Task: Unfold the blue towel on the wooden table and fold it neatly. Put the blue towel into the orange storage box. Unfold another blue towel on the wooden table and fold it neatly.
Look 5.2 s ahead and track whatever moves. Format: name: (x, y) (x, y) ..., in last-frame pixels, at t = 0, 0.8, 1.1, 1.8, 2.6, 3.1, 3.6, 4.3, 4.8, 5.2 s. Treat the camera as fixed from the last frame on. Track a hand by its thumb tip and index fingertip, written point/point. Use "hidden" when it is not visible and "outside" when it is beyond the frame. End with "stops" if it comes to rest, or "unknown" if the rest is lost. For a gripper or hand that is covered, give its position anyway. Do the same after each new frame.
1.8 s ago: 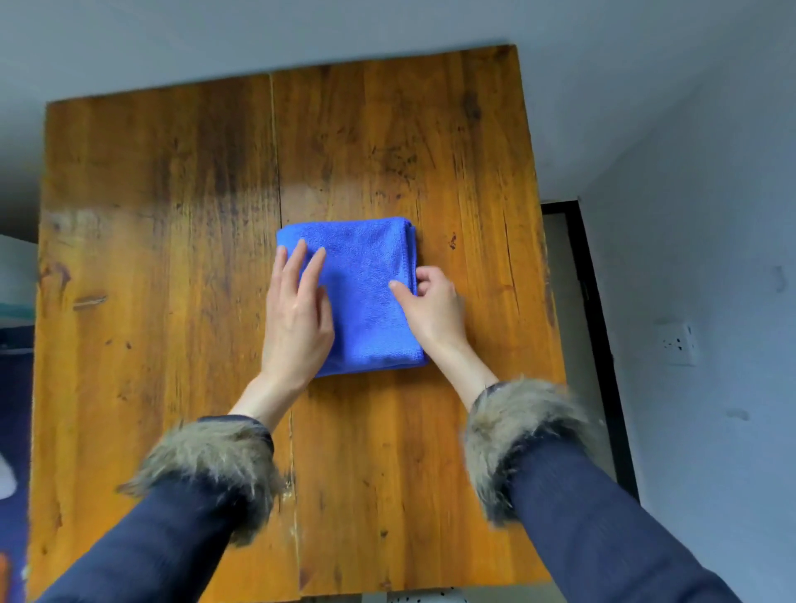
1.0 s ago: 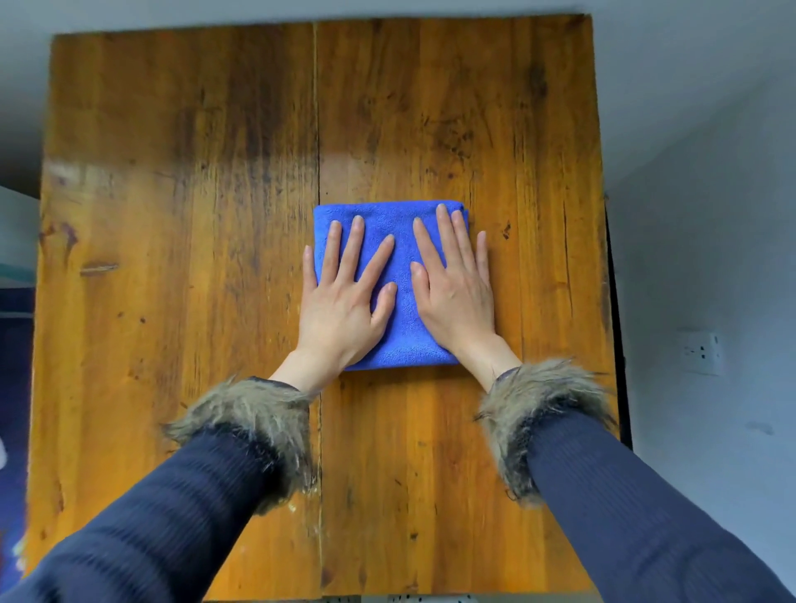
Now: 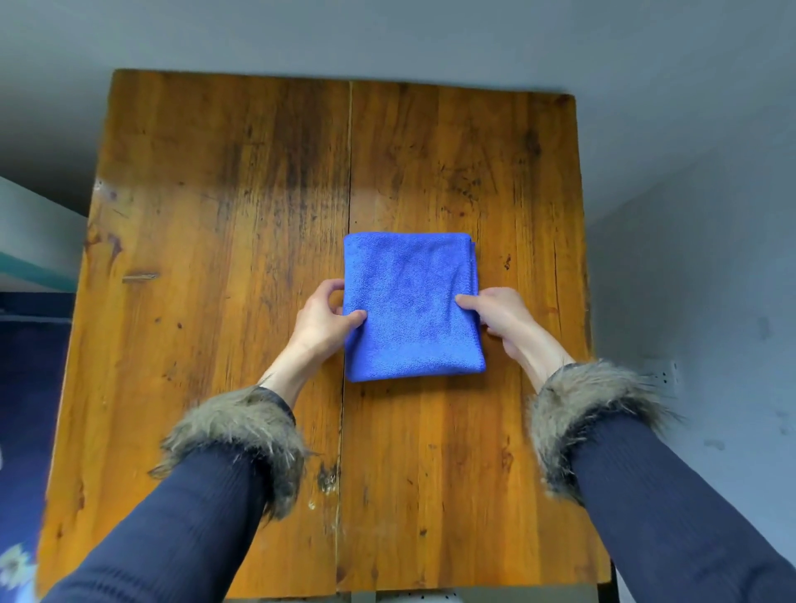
folded blue towel: (412, 306) (193, 433) outside outside outside outside outside outside outside hidden
left hand: (364, 310)/(353, 283) (108, 486)/(77, 442) outside outside outside outside outside outside outside unknown
right hand: (457, 296)/(458, 304) (257, 367)/(249, 357) outside outside outside outside outside outside outside unknown

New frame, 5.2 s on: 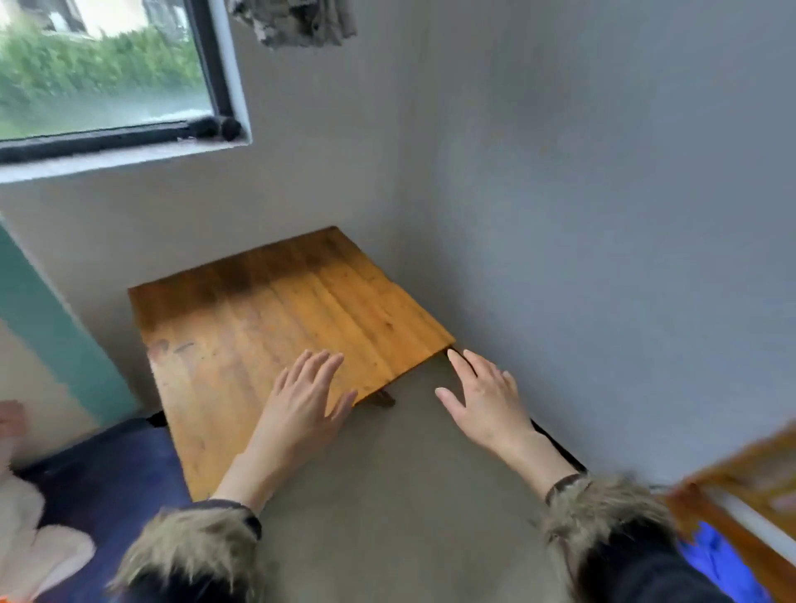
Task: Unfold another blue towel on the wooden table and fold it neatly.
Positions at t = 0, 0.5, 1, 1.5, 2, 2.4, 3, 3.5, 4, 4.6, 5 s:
blue towel with white tag: (721, 562) (721, 562) (721, 562) (721, 562) outside outside outside outside (568, 374) (377, 335) (346, 310)
left hand: (356, 386)/(342, 347) (763, 517)/(743, 463) (783, 558)/(775, 533) (695, 548)/(719, 545) (700, 551)/(710, 554) outside outside outside (502, 360)/(509, 360) (300, 284)/(295, 293) (279, 282)/(271, 289)
right hand: (438, 383)/(450, 344) outside outside outside/(776, 588) outside/(742, 591) outside outside outside (642, 235)/(624, 244) (425, 216)/(427, 230) (373, 243)/(384, 253)

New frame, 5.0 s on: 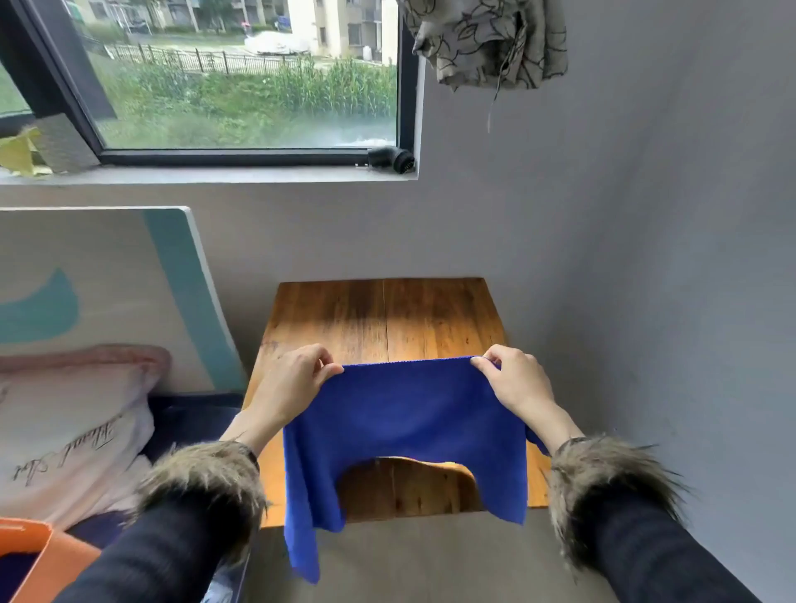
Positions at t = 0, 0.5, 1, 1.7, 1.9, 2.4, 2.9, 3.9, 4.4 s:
blue towel with white tag: (405, 423) (406, 381) (400, 389) (399, 392) (399, 389) (392, 383) (396, 385) (386, 393) (384, 388)
left hand: (338, 362)/(328, 366) (360, 300)/(353, 305) (340, 342)/(338, 338) (291, 354)/(286, 356) (289, 346)/(282, 342) (274, 338)/(270, 335) (300, 388)/(289, 367) (291, 431)/(275, 386) (306, 364)/(297, 342)
right hand: (475, 353)/(484, 373) (453, 298)/(455, 308) (403, 340)/(406, 328) (397, 387)/(403, 357) (400, 386)/(408, 357) (338, 393)/(343, 361) (341, 406)/(346, 362) (320, 437)/(324, 395) (329, 361)/(339, 341)

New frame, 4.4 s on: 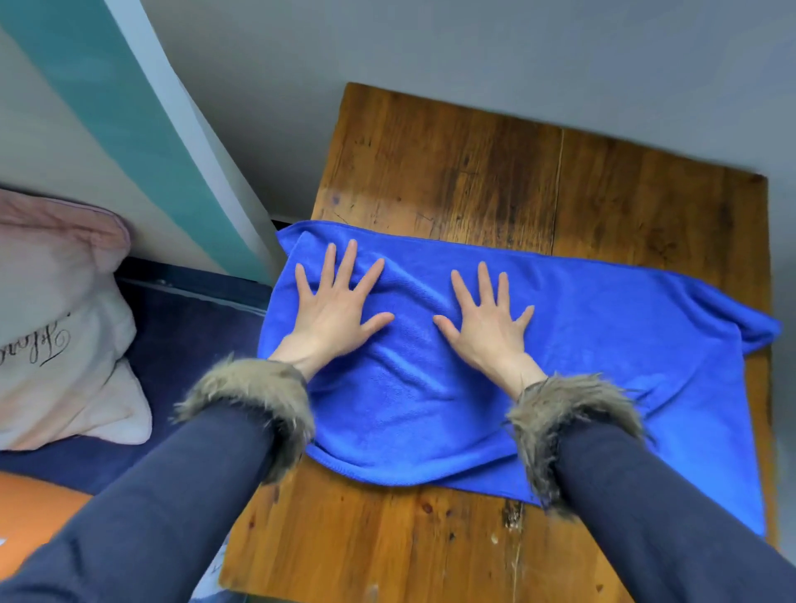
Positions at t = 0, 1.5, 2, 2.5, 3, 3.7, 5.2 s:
blue towel with white tag: (510, 363) (505, 358) (512, 385) (514, 381) (519, 393) (522, 383) (548, 400)
left hand: (390, 312)/(378, 256) (303, 460)/(301, 437) (285, 522)/(290, 522) (483, 493)/(489, 434) (609, 494)/(618, 438) (658, 462)/(674, 389) (707, 526)/(741, 487)
right hand: (435, 314)/(456, 270) (470, 500)/(484, 471) (493, 502)/(495, 491) (602, 489)/(644, 447) (670, 539)/(681, 490) (744, 364)/(743, 333) (766, 505)/(782, 515)

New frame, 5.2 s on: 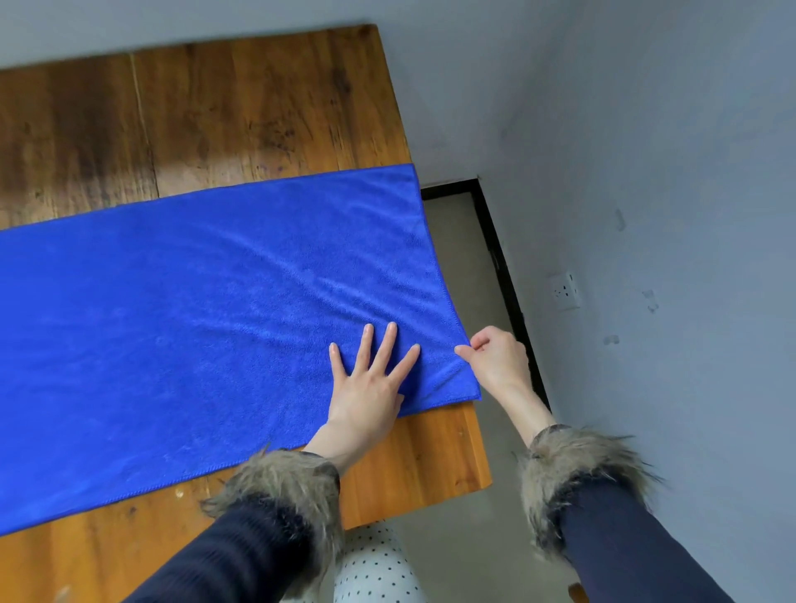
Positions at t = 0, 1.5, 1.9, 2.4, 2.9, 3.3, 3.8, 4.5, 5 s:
blue towel with white tag: (174, 342) (79, 364) (52, 377) (84, 360) (147, 363) (151, 367) (4, 379) (141, 332) (99, 333)
left hand: (399, 388)/(416, 339) (195, 385)/(201, 400) (16, 442)/(24, 444) (17, 398)/(27, 405) (81, 338)/(87, 349) (58, 368)/(67, 366) outside outside outside
right hand: (459, 344)/(470, 347) (269, 184)/(276, 188) (95, 249)/(116, 260) (184, 277)/(184, 235) (302, 342)/(316, 334) (305, 319)/(319, 307) (132, 208)/(118, 209) (163, 167)/(166, 168) (135, 144)/(126, 145)

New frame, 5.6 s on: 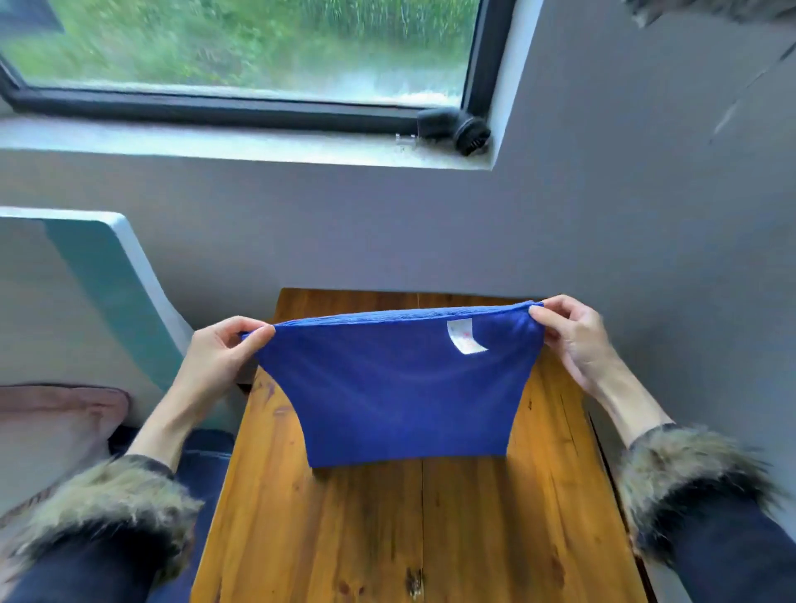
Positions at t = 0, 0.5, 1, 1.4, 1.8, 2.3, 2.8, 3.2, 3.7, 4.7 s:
blue towel with white tag: (404, 385) (408, 381) (410, 387) (407, 368) (414, 398) (407, 352) (415, 297) (409, 419) (409, 462) (406, 437)
left hand: (272, 327)/(275, 336) (240, 292)/(237, 319) (235, 276)/(227, 305) (236, 286)/(233, 287) (232, 294)/(231, 258) (257, 280)/(268, 276) (281, 258)/(291, 252) (289, 465)/(296, 463) (296, 476)/(301, 480) (326, 378)/(327, 377)
right hand: (528, 308)/(531, 311) (574, 272)/(582, 284) (593, 273)/(605, 288) (589, 272)/(597, 284) (596, 272)/(599, 244) (571, 268)/(557, 266) (567, 255)/(555, 250) (531, 460)/(523, 461) (525, 490)/(517, 488) (494, 391)/(491, 390)

